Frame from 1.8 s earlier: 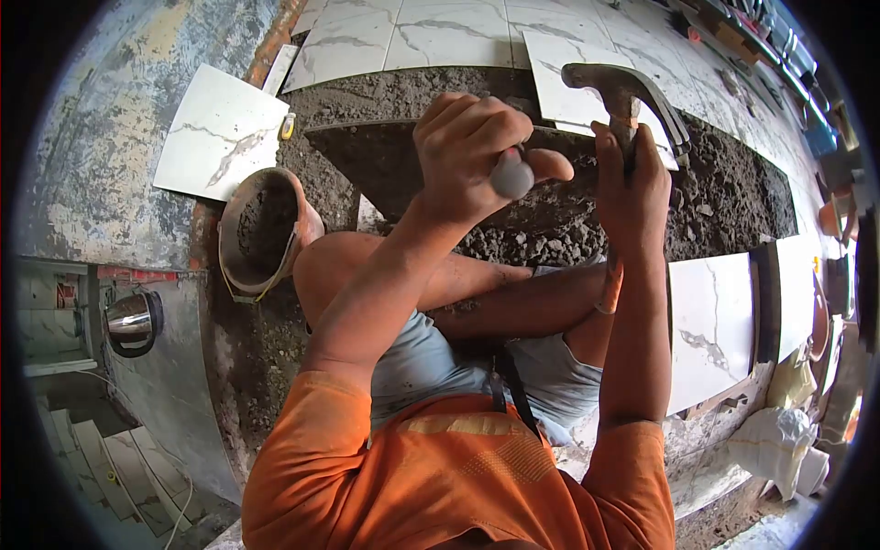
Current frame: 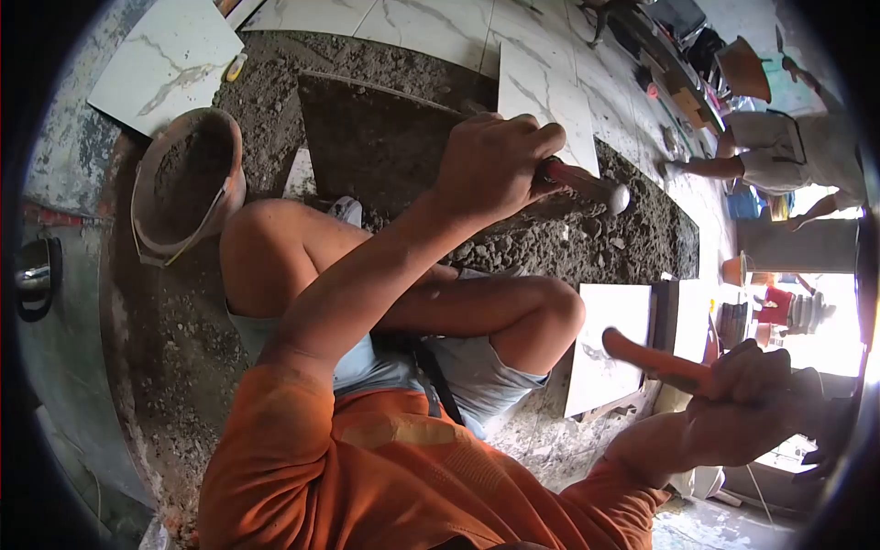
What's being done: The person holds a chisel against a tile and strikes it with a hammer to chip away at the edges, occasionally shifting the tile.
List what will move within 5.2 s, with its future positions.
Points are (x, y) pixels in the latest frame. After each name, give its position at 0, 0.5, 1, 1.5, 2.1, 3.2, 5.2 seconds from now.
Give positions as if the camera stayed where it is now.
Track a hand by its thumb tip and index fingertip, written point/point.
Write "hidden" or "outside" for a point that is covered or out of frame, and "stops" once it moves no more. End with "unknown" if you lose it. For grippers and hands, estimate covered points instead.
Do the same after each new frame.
claw hammer with orange handle: (736, 388) (662, 279) (661, 241) (630, 234) (609, 187) (606, 170) (630, 275)
red steel chisel: (567, 176) (552, 172) (524, 118) (502, 184) (505, 131) (544, 186) (534, 165)
tile with mortar-covered back: (419, 154) (412, 160) (494, 184) (515, 192) (498, 187) (499, 166) (456, 206)
left hand: (561, 179)/(549, 145) (574, 186)/(534, 159) (565, 151)/(534, 145) (558, 211)/(529, 167) (547, 162)/(516, 153) (543, 205)/(526, 191) (521, 191)/(527, 149)
right hand: (756, 377)/(731, 365) (634, 296)/(641, 266) (651, 237)/(644, 232) (612, 236)/(633, 209) (592, 183)/(594, 180) (594, 169)/(596, 167) (619, 286)/(622, 306)

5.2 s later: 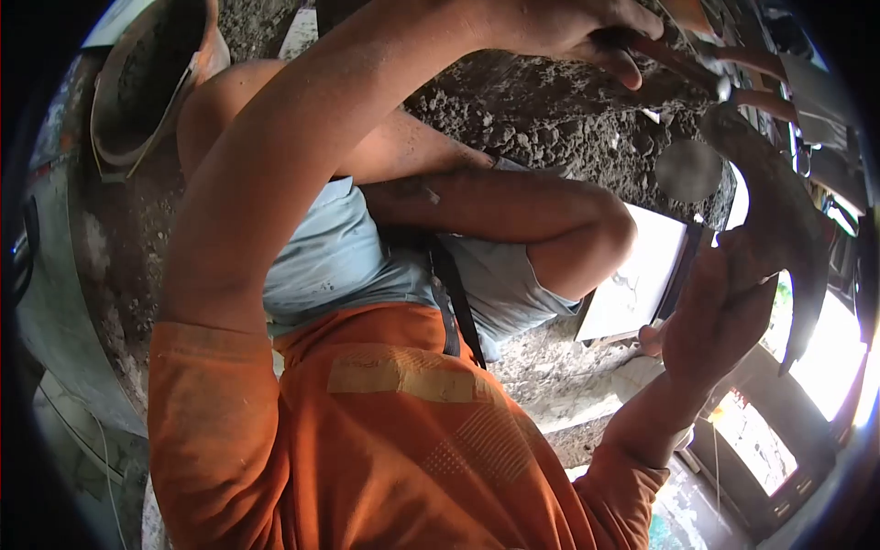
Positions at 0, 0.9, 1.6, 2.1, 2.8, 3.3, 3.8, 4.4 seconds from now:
claw hammer with orange handle: (749, 254) (738, 340) (803, 391) (758, 205) (759, 269) (786, 274) (787, 268) (781, 166)
red steel chisel: (660, 55) hidden (634, 33) (624, 35) outside (633, 7) stops
tile with mortar-covered back: (529, 76) (543, 113) (517, 86) (520, 73) (519, 84) (529, 72) (530, 74) (538, 60)
left hand: (636, 81)/(651, 30) (648, 85)/(657, 38) (600, 88)/(601, 41) (598, 60)/(601, 29) (582, 67)/(600, 27) (604, 49)/outside (600, 50)/outside (597, 46)/outside
right hand: (742, 267)/(721, 281) (846, 378)/(830, 316) unknown

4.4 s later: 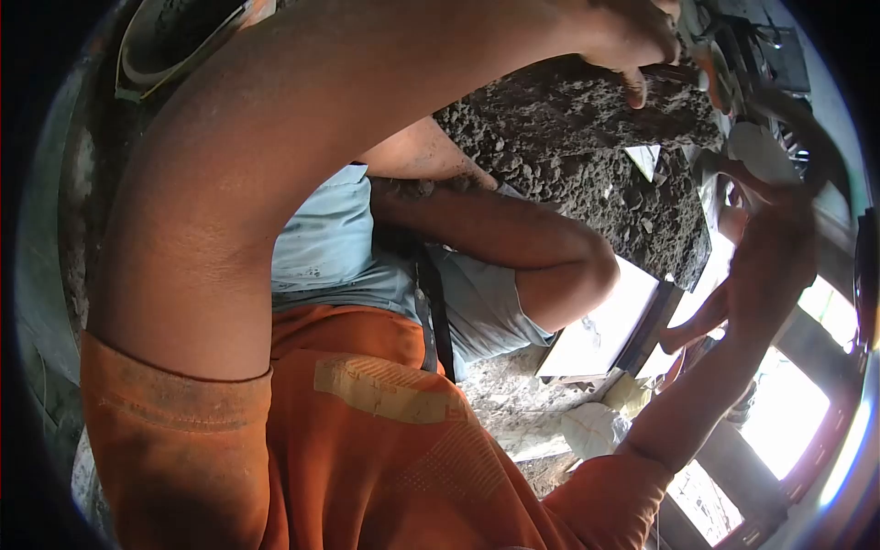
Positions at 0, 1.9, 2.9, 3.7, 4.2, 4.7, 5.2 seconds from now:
claw hammer with orange handle: (770, 227) (728, 304) (643, 252) (689, 239) (732, 159) (734, 162) (729, 137)
red steel chisel: (674, 71) (645, 99) (641, 86) (665, 73) (699, 9) hidden hidden
tile with mortar-covered back: (577, 99) (556, 114) (603, 93) (582, 79) (576, 79) (572, 47) (551, 20)
left hand: (633, 100)/(634, 53) (613, 129)/(631, 88) (698, 129)/(674, 56) (713, 118)/(706, 61) (733, 85)/(703, 15) (714, 16)/outside unknown
right hand: (776, 209)/(776, 191) (743, 276)/(736, 267) (612, 236)/(639, 215) (665, 232)/(675, 223) (722, 154)/(716, 154) (730, 154)/(725, 150) (728, 121)/(729, 125)

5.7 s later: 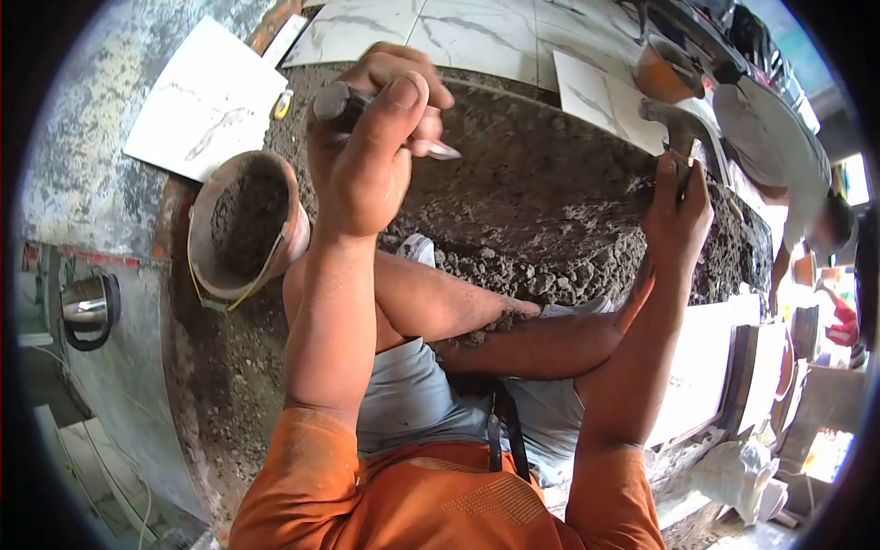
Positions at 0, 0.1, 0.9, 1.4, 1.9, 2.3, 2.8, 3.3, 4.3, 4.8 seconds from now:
claw hammer with orange handle: (681, 165) (687, 169) (690, 187) (815, 178) (808, 210) hidden (768, 111) hidden hidden (760, 84)
red steel chisel: (378, 121) (446, 102) (536, 98) (559, 110) (580, 153) (593, 125) (561, 111) (554, 79) (535, 121) (538, 118)
tile with mortar-covered back: (529, 172) (537, 174) (526, 192) (503, 168) (464, 176) (477, 180) (521, 194) (567, 200) (554, 218) (521, 212)
left hand: (386, 81)/(432, 101) (438, 46)/(481, 112) (604, 68)/(576, 115) (610, 107)/(565, 124) (611, 136)/(570, 145) (614, 125)/(566, 139) (628, 116)/(571, 141) (622, 92)/(571, 132) (598, 121)/(561, 133) (585, 117)/(562, 122)
right hand: (670, 159)/(674, 160) (675, 163)/(676, 164) (676, 186)/(677, 189) (810, 191)/(786, 168) (766, 254)/(765, 110) unknown

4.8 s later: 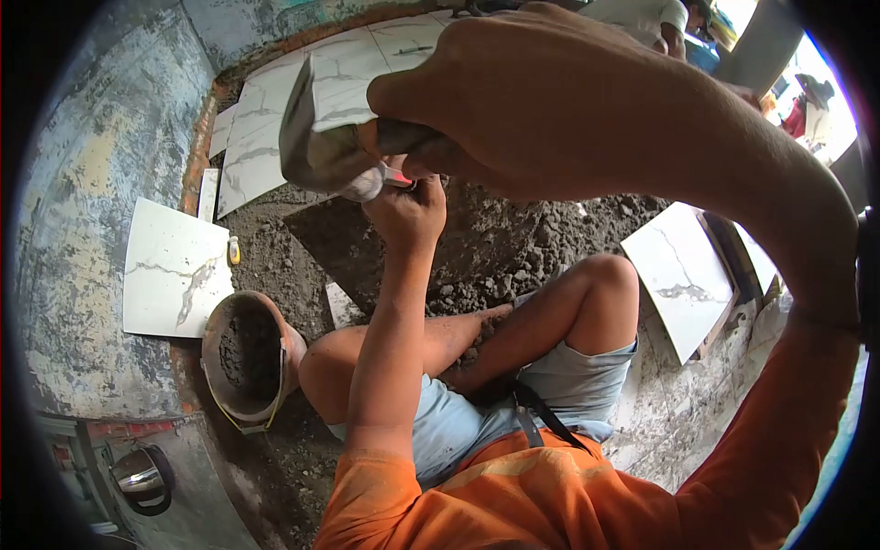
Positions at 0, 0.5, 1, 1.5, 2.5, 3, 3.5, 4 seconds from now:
claw hammer with orange handle: (371, 137) (398, 124) (401, 99) (426, 102) (466, 109) (562, 173) (565, 209) (564, 219)
red steel chisel: (396, 176) (399, 170) (397, 169) (402, 176) (409, 192) (407, 211) (426, 231) (431, 236)
tile with mortar-covered back: (419, 241) (427, 238) (419, 232) (417, 227) (432, 240) (445, 236) (404, 248) (398, 248)
left hand: (422, 156)/(414, 168) (425, 148)/(421, 161) (438, 156)/(418, 156) (434, 152)/(423, 165) (441, 176)/(431, 185) (433, 175)/(425, 214) (435, 199)/(423, 217) (433, 202)/(421, 229)
right hand: (378, 104)/(405, 72) (406, 134)/(418, 100) (445, 120)/(463, 94) unknown

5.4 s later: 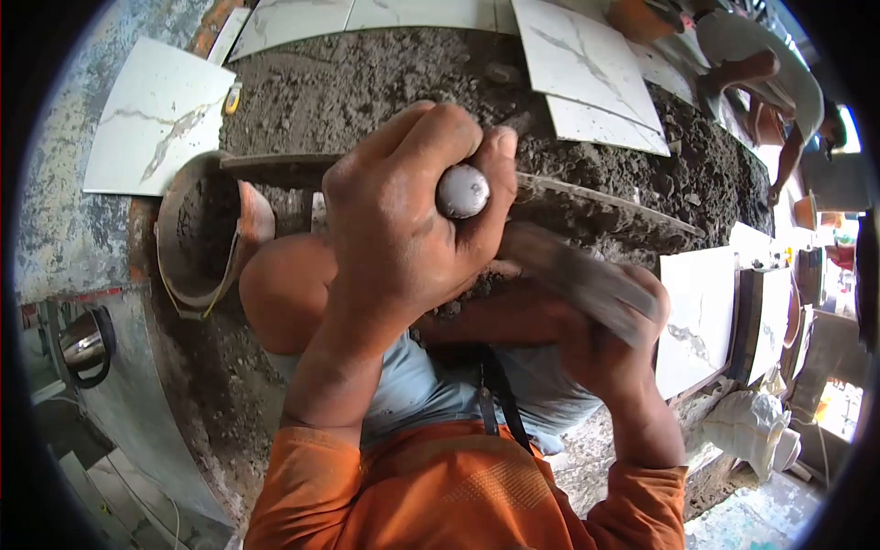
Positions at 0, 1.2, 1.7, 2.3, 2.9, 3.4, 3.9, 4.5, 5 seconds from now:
claw hammer with orange handle: (598, 302) (624, 315) (742, 261) (711, 168) (724, 159) hidden (822, 344) (857, 264) (775, 276)
red steel chisel: (462, 192) (445, 191) (459, 127) (708, 202) (624, 118) (649, 165) (658, 154) (646, 118) (613, 88)
tile with mortar-covered back: (461, 199) (438, 198) (530, 190) (566, 176) (547, 169) (424, 147) (429, 157) (535, 177) (539, 178)
left hand: (505, 130)/(461, 170) (508, 138)/(455, 185) (546, 81)/(482, 130) (778, 185)/(681, 153) (691, 155)/(621, 131) (655, 163)/(624, 123) (658, 163)/(630, 132) (675, 135)/(631, 121) (672, 115)/(606, 119)
right hand: (565, 307)/(572, 263) (568, 321)/(586, 284) (735, 262)/(725, 244) (705, 161)/(698, 159) (718, 158)/(703, 146) unknown

